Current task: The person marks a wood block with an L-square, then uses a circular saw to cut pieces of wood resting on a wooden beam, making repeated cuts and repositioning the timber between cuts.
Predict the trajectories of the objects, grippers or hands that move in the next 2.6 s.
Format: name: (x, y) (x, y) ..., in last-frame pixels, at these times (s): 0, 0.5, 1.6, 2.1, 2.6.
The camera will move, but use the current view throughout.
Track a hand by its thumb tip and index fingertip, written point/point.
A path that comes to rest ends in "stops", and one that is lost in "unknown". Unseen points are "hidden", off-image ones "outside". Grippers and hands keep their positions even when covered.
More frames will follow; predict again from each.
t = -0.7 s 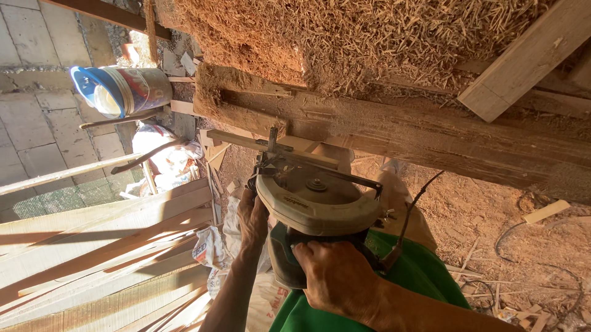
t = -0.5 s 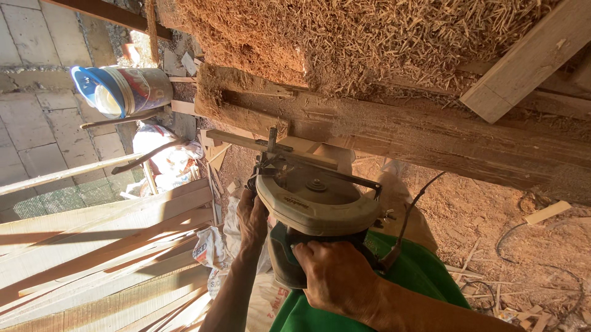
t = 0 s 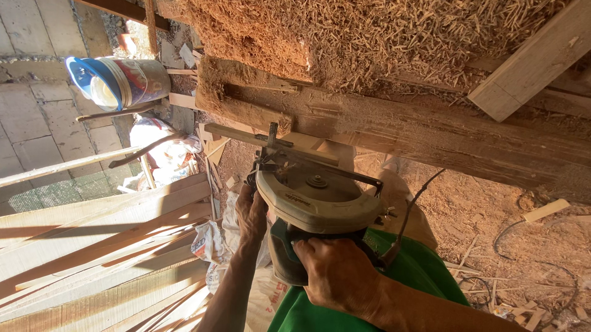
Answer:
circular saw with guide fence: (313, 202) (310, 202) (300, 200) (297, 199) (293, 199)
left hand: (261, 186)/(266, 187) (258, 186)/(264, 185) (250, 186)/(257, 185) (248, 184)/(254, 185) (244, 184)/(250, 183)
right hand: (312, 276)/(304, 254) (308, 275)/(300, 254) (295, 272)/(289, 253) (293, 271)/(286, 253) (289, 270)/(279, 249)

